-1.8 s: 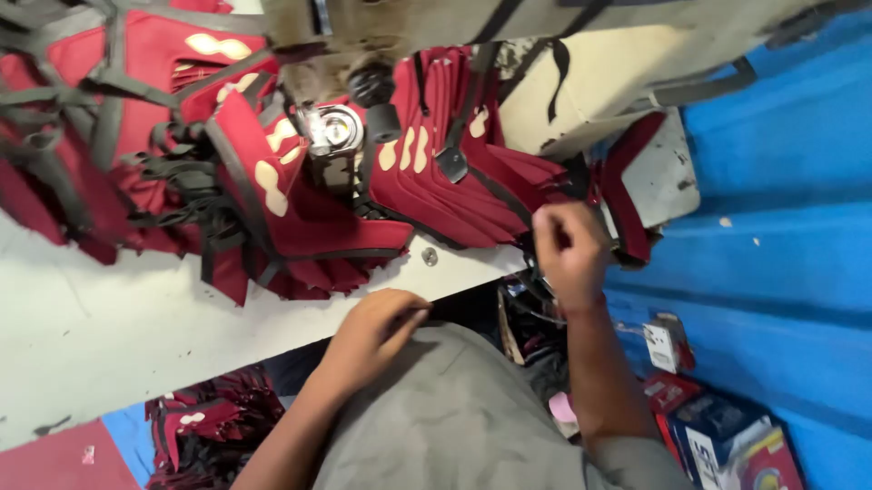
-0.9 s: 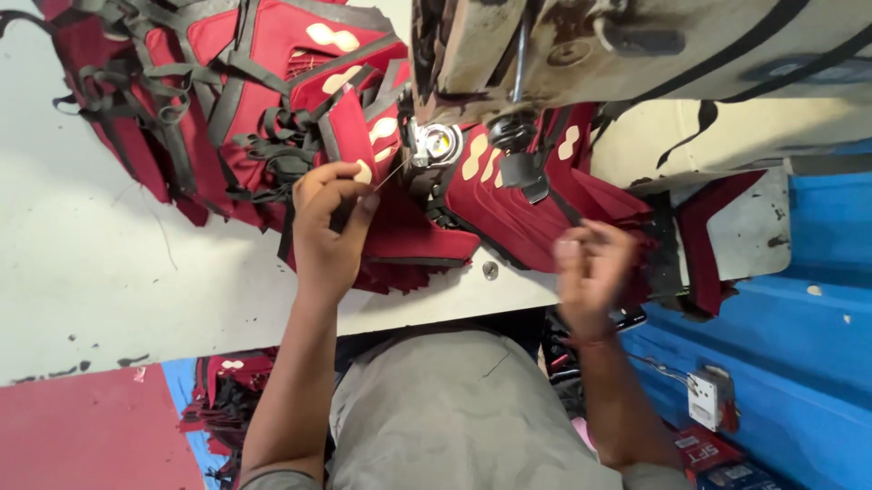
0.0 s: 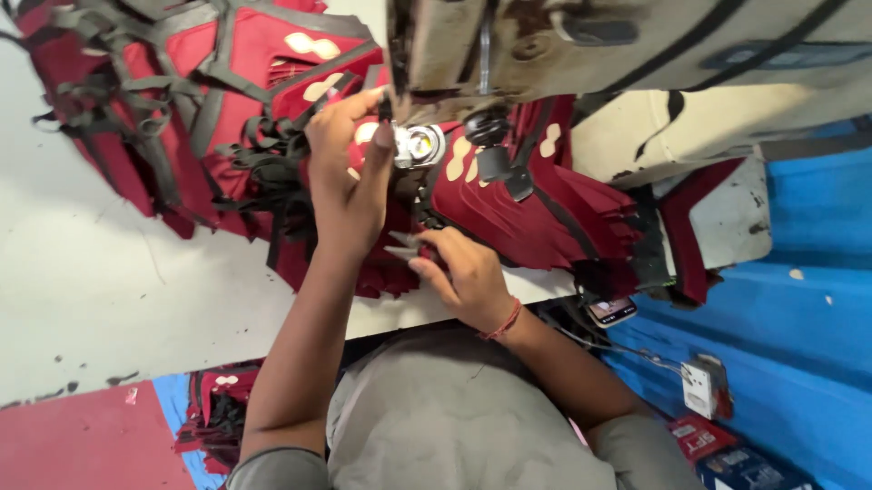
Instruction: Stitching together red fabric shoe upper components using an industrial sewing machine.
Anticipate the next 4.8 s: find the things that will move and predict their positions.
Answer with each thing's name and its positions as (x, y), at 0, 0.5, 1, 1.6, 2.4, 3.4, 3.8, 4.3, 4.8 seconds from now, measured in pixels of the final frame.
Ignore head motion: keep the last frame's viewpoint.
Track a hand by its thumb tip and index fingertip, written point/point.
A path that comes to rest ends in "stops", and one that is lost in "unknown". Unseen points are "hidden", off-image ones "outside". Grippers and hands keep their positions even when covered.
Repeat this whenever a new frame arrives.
small thread snips with red handle: (416, 249) (438, 272) (437, 281) (435, 288) (443, 281) (432, 283) stops
thin sewing thread: hidden hidden (393, 212) (399, 238) (369, 204) (373, 216) stops
left hand: (391, 129)/(377, 98) (397, 107)/(374, 85) (405, 243)/(389, 242) (376, 317)/(374, 322) (342, 249)/(340, 246) (364, 273)/(362, 273) stops
right hand: (415, 262)/(422, 238) (429, 287)/(435, 262) (429, 294)/(436, 272) (425, 304)/(433, 276) (437, 293)/(440, 267) (431, 293)/(432, 273) stops

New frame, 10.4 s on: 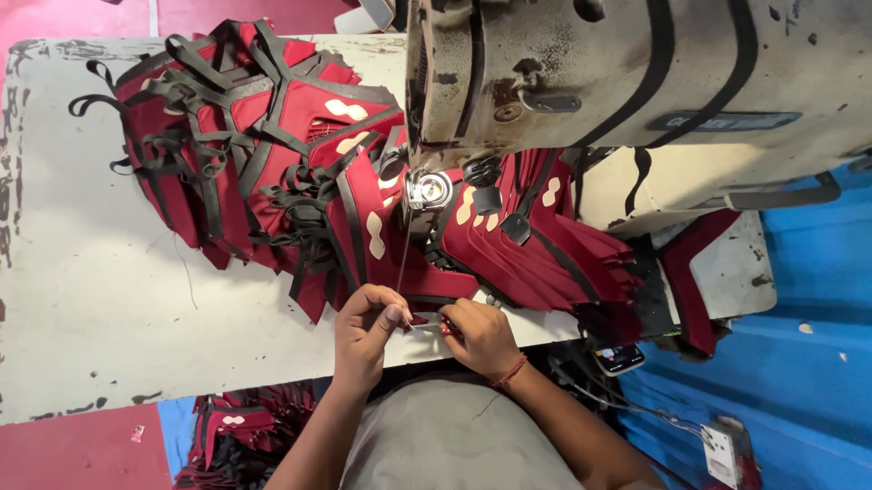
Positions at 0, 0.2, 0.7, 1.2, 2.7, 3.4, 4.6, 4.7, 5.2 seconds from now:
small thread snips with red handle: (440, 324) (441, 324) (455, 330) (456, 338) (457, 332) stops
right hand: (445, 329)/(444, 314) (446, 329)/(444, 315) (459, 336)/(451, 321) (467, 343)/(450, 333) (464, 335)/(448, 325) stops

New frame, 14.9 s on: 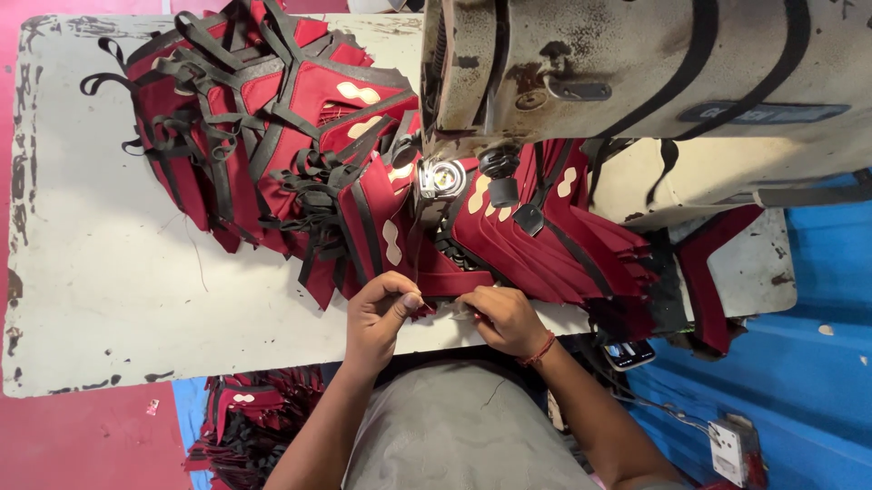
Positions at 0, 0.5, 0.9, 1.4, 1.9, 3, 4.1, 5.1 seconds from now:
small thread snips with red handle: (473, 314) (472, 314) (471, 313) (472, 313) (472, 313) (472, 312) (458, 355) (518, 321)
thin sewing thread: (417, 242) (424, 244) (421, 244) (417, 243) (419, 243) (437, 244) (415, 279) (473, 266)
left hand: (414, 296)/(414, 297) (416, 296)/(416, 297) (415, 295)/(415, 297) (415, 295)/(416, 297) (418, 295)/(418, 296) (436, 315)/(434, 310) (444, 365)/(439, 356) (461, 350)/(454, 345)
right hand: (474, 318)/(461, 305) (474, 319)/(461, 302) (474, 319)/(461, 303) (476, 320)/(462, 303) (475, 318)/(462, 303) (474, 317)/(463, 303) (467, 338)/(457, 366) (489, 327)/(487, 324)

